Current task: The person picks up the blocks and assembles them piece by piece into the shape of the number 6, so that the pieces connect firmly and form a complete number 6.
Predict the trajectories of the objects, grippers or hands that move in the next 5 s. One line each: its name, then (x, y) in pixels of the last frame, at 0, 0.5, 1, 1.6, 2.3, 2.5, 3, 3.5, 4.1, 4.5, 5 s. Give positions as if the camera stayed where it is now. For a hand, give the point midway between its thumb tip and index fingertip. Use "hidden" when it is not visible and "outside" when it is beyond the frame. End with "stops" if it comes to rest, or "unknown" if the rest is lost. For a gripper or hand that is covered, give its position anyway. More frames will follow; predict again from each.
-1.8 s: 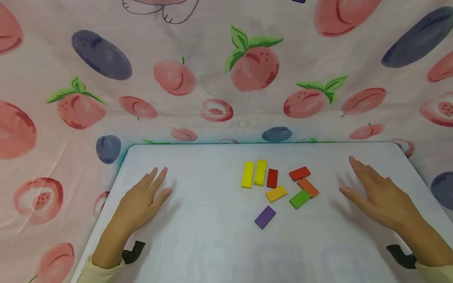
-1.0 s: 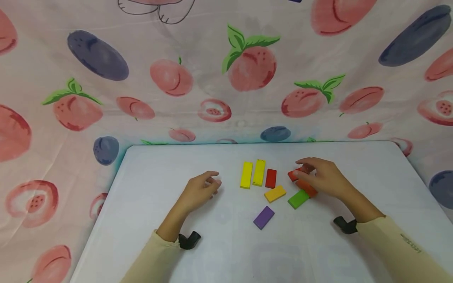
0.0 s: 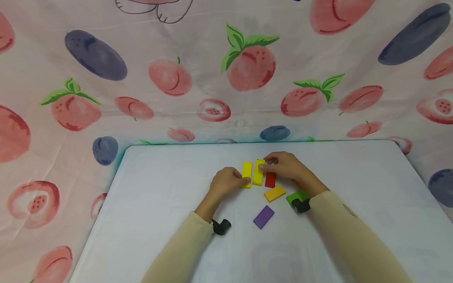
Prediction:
yellow rectangular block: (246, 175) (248, 174) (248, 176) (241, 175) (222, 177) (224, 182) (209, 182) (204, 188) stops
yellow rectangular block: (259, 172) (259, 172) (259, 172) (260, 173) (261, 173) (261, 168) (253, 159) (233, 161) (222, 162) (220, 162) (218, 163)
left hand: (246, 181) (247, 186) (244, 186) (238, 183) (220, 184) (217, 185) (211, 182) (206, 184) (205, 178) stops
right hand: (262, 164) (262, 166) (265, 167) (264, 169) (263, 167) (261, 161) (256, 151) (238, 152) (229, 154) stops

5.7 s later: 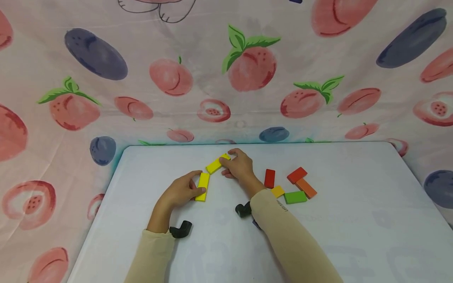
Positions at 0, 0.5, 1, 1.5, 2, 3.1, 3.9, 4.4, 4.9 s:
right hand: (224, 156) (224, 156) (225, 156) (225, 157) (225, 157) (225, 157) (225, 155) (240, 150) (258, 164)

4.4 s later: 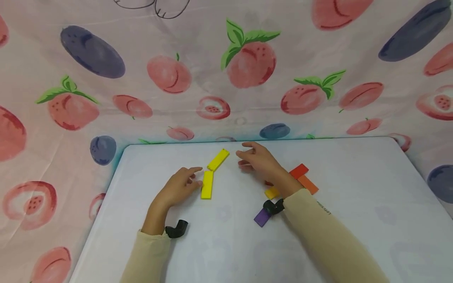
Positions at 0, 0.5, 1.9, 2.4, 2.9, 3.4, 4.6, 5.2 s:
dark red rectangular block: (271, 176) (271, 176) (269, 175) (267, 176) (266, 176) (260, 176) (239, 190) (233, 193)
right hand: (240, 148) (259, 162) (269, 176) (266, 175) (266, 175) (259, 175) (240, 187) (234, 189)

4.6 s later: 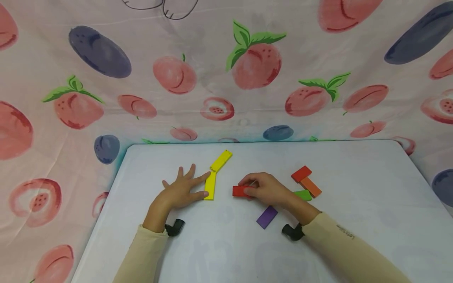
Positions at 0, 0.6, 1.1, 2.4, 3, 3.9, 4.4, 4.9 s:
dark red rectangular block: (242, 191) (236, 194) (230, 197) (225, 202) stops
right hand: (243, 188) (236, 190) (233, 192) (228, 197) stops

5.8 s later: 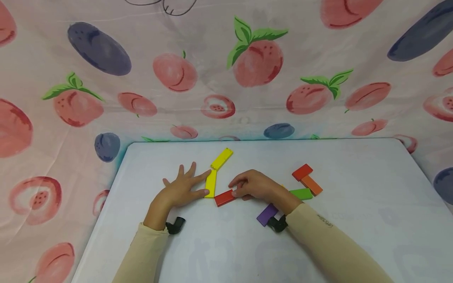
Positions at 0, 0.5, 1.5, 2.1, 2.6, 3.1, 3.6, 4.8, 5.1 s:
purple rectangular block: (267, 215) (267, 215) (267, 215) (266, 216) (267, 216) (268, 215) (263, 211) (250, 201) (249, 201)
right hand: (232, 191) (243, 186) (263, 214) (265, 216) (266, 217) (267, 218) (258, 210) (246, 199) (244, 199)

